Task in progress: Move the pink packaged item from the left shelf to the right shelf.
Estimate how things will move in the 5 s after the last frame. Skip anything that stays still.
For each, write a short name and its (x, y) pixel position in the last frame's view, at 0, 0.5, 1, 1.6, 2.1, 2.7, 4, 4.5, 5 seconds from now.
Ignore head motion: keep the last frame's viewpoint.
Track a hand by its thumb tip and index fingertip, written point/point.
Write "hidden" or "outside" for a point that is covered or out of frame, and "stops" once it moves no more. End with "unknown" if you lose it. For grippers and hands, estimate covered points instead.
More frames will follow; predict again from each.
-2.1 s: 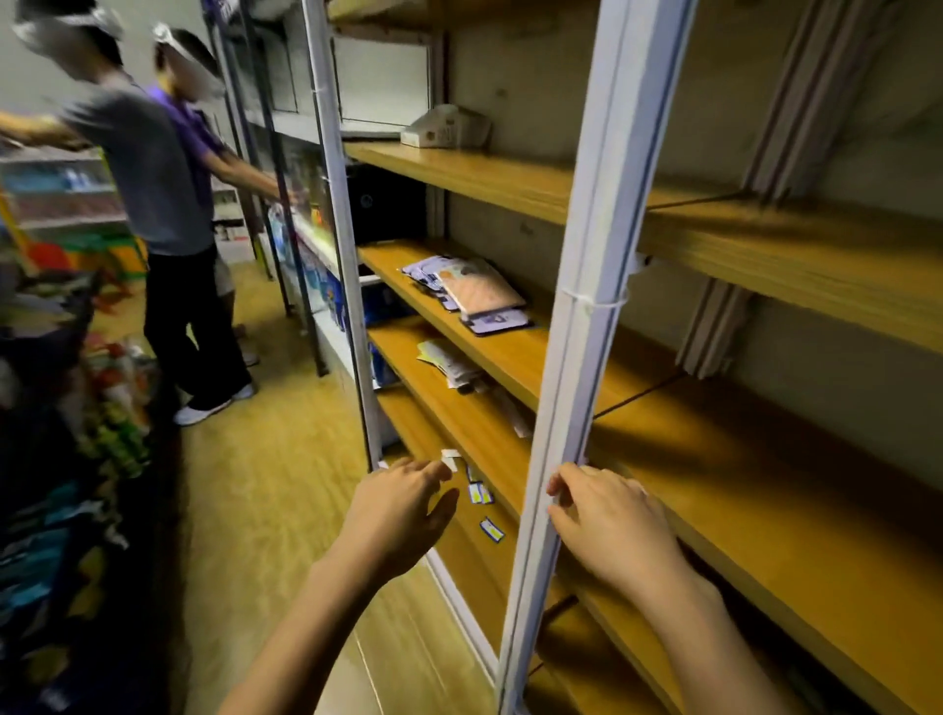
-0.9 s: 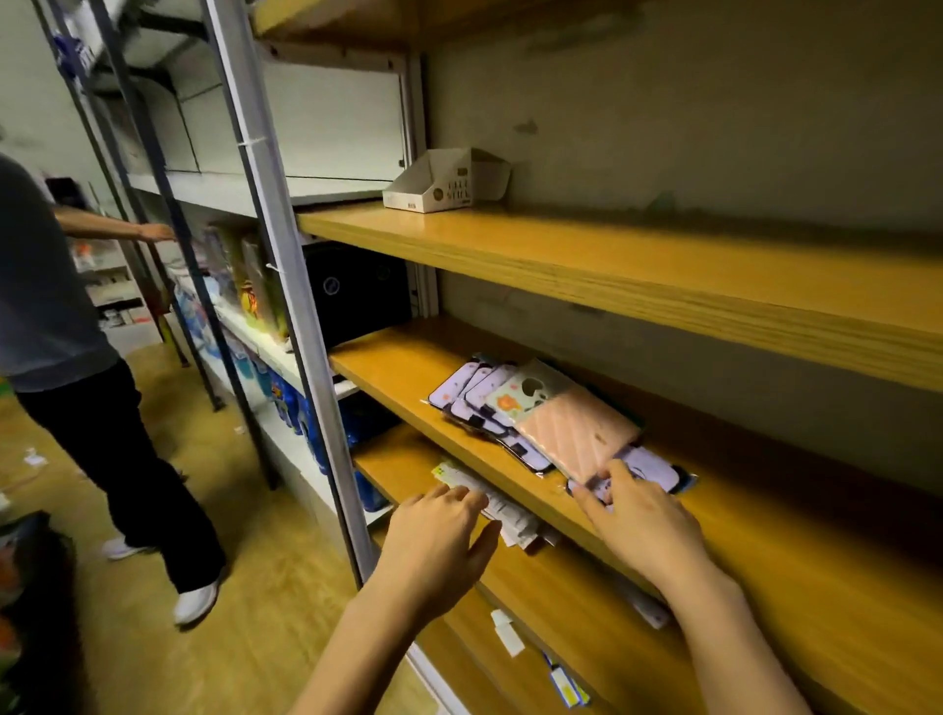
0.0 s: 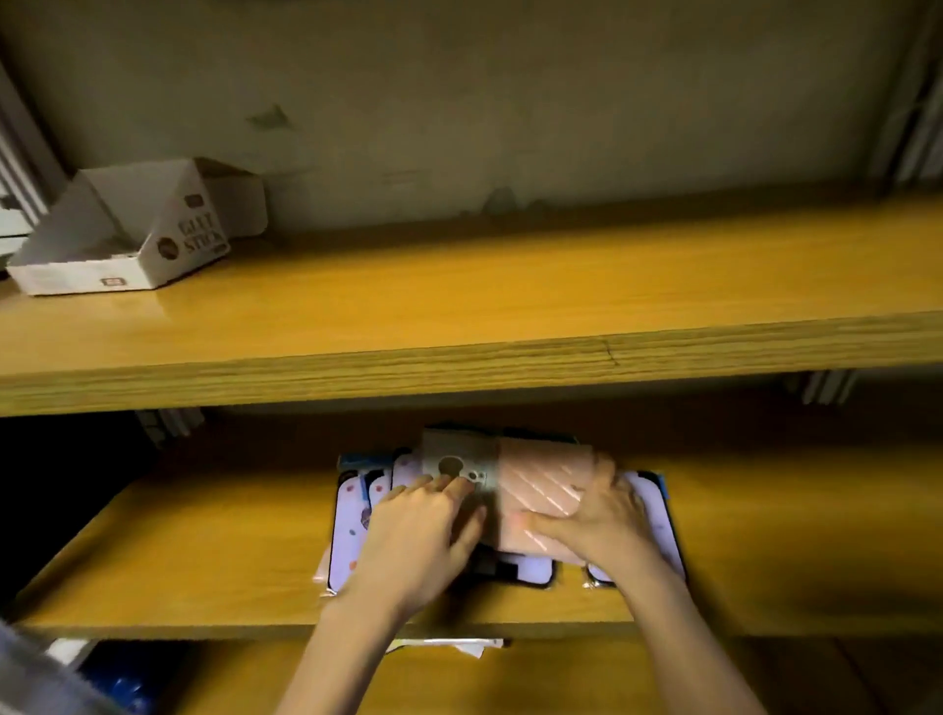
pink quilted packet: (545, 498) (671, 535) outside hidden outside outside outside stops
left hand: (489, 495)/(484, 470) (600, 499)/(596, 475) outside outside outside outside outside outside outside
right hand: (512, 513)/(595, 453) (702, 521)/(726, 514) outside unknown

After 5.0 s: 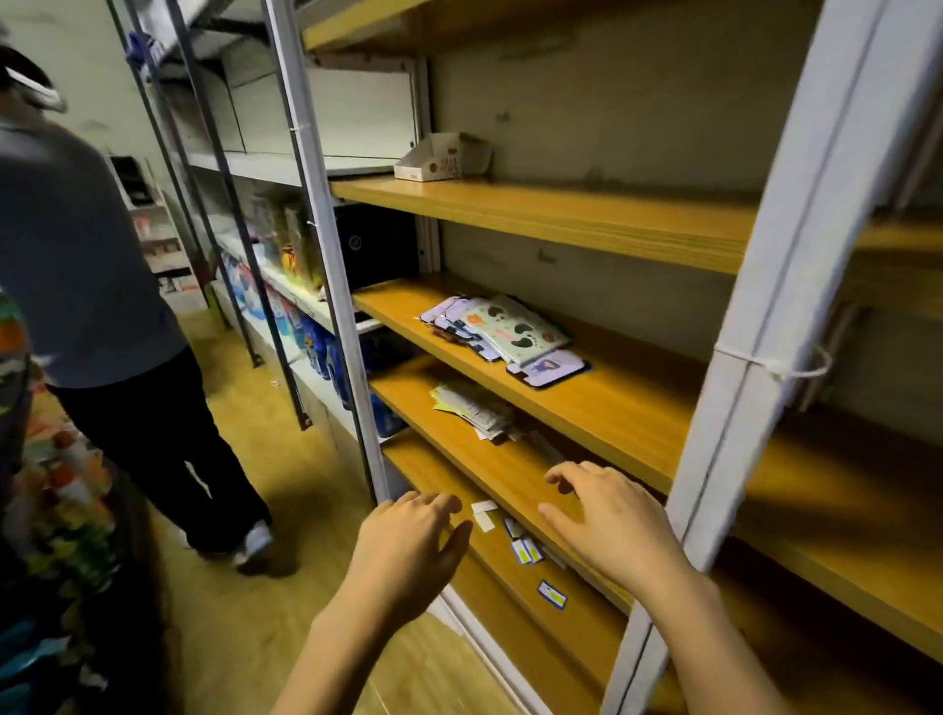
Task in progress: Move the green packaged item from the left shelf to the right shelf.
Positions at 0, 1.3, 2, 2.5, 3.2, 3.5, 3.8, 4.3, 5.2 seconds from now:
green footprint packet with red bear face: (528, 336) (528, 336) (540, 349) (582, 460) outside outside outside outside outside
left hand: (481, 511)/(477, 494) (461, 303)/(472, 301) (484, 312)/(500, 315) (562, 405)/(592, 411) (870, 690)/(932, 693) outside outside outside outside
right hand: (533, 491)/(534, 457) (478, 322)/(545, 330) (542, 347)/(557, 357) (585, 456)/(613, 471) outside outside unknown

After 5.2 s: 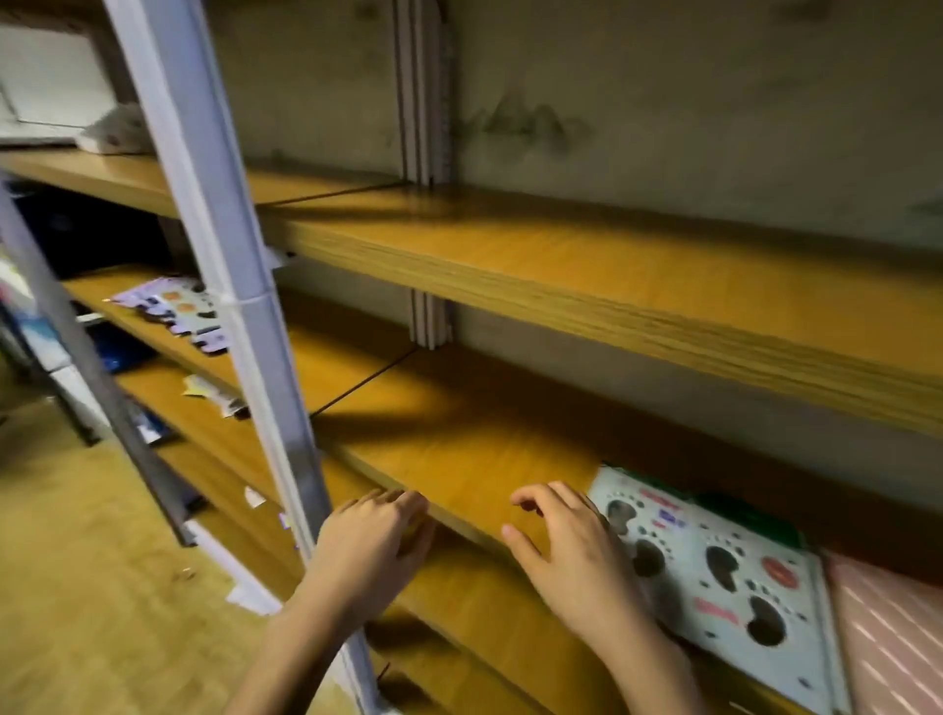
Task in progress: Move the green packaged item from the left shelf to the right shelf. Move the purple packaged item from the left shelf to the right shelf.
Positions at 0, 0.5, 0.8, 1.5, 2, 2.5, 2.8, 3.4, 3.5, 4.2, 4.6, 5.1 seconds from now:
purple cartoon packet: (245, 333) (245, 333) (245, 333) (245, 333) (245, 333) (240, 335) (239, 343) (202, 358) (184, 371) (96, 614) (271, 631) (476, 501)
left hand: (441, 522)/(433, 519) (114, 477)/(130, 473) outside (29, 340)/(48, 335) (135, 303)/(151, 303) (162, 282)/(183, 285) (156, 290)/(181, 291) (156, 308)/(189, 311) (151, 321)/(186, 323) (104, 507)/(157, 505) (287, 508)/(332, 502) (445, 441)/(468, 431)
right hand: (497, 508)/(500, 483) (161, 476)/(174, 456) (23, 450)/(47, 434) (103, 328)/(121, 321) (206, 321)/(232, 319) (202, 323)/(262, 318) (203, 337)/(241, 354) (182, 349)/(202, 362) (166, 365)/(179, 376) (56, 619)/(88, 634) (247, 641)/(281, 655) (490, 501)/(508, 517)

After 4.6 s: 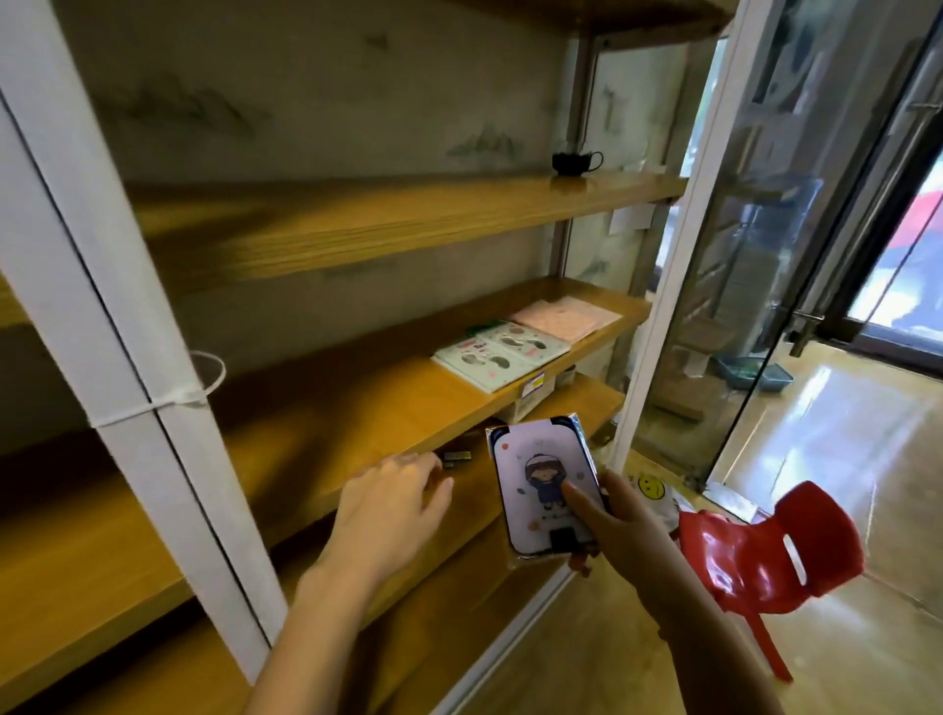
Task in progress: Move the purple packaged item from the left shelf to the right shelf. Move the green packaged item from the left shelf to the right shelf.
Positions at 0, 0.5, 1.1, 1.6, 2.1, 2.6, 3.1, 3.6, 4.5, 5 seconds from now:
purple cartoon packet: (547, 486) (465, 394) (430, 394) stops
left hand: (459, 469)/(451, 452) (423, 378)/(408, 372) (409, 377)/(386, 378) (380, 527)/(350, 546) outside unknown
right hand: (559, 487)/(559, 484) (472, 380)/(476, 385) (437, 378)/(443, 361) (400, 477)/(374, 475) outside outside outside outside outside outside

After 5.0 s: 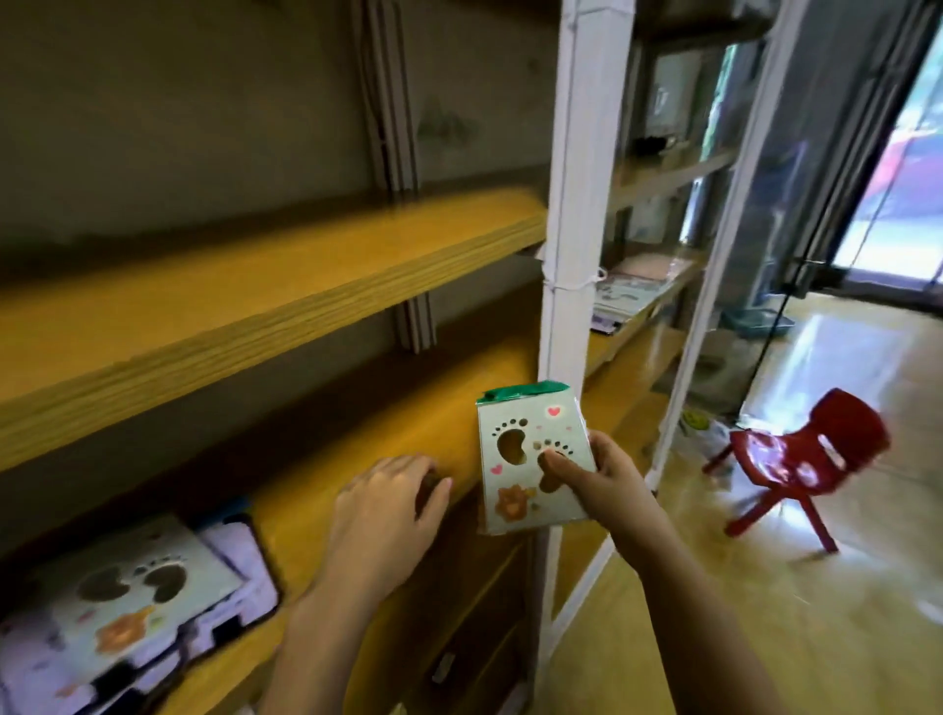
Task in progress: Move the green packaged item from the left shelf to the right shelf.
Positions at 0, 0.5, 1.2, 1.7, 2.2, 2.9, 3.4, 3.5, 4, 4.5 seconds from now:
green footprint packet with orange bear: (533, 457) (759, 399) (747, 294) (663, 286) (612, 293) stops
left hand: (458, 467)/(450, 449) (712, 408)/(692, 402) (700, 297)/(685, 298) (646, 277)/(631, 280) (632, 275)/(614, 280) (638, 328)/(626, 343) (661, 464)/(633, 482) (667, 495)/(629, 514) (525, 641)/(470, 679) (279, 660)/(215, 686)
right hand: (545, 451)/(554, 434) (772, 393)/(772, 382) (754, 291)/(756, 286) (665, 279)/(662, 277) (618, 283)/(610, 272) (642, 303)/(623, 303) (654, 428)/(622, 431) (655, 463)/(620, 468) (490, 554)/(446, 560) (267, 566)/(241, 554)

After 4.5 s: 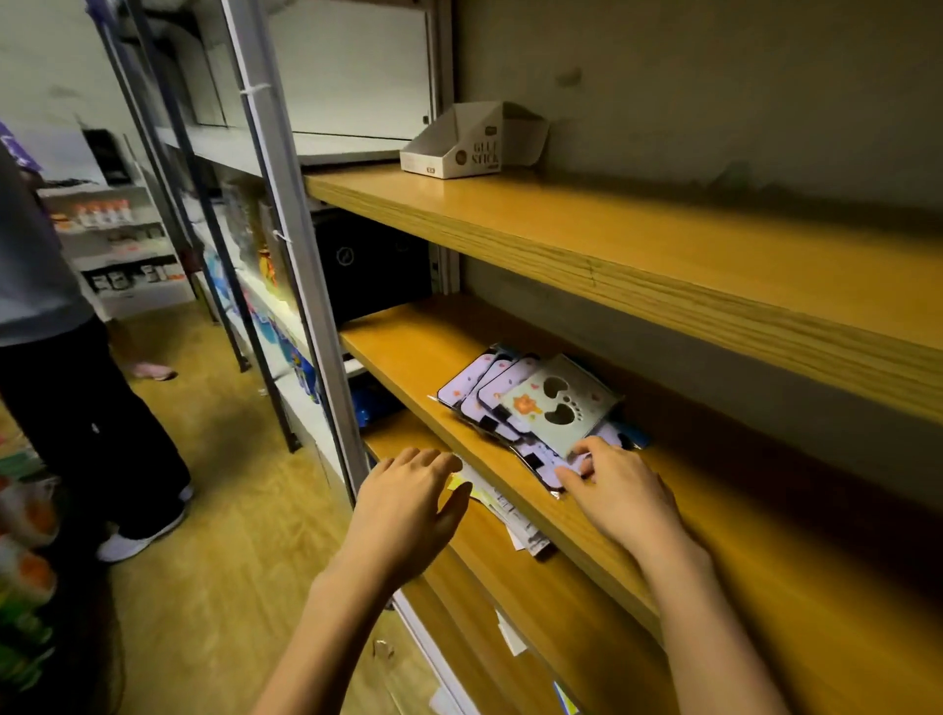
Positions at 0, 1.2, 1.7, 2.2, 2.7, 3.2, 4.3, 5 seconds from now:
green footprint packet with orange bear: (558, 402) (565, 415) (742, 643) hidden hidden hidden hidden hidden
left hand: (477, 472)/(473, 447) (490, 367)/(498, 373) (649, 519)/(677, 517) unknown
right hand: (556, 458)/(571, 443) (576, 412)/(586, 418) (771, 654)/(780, 664) unknown

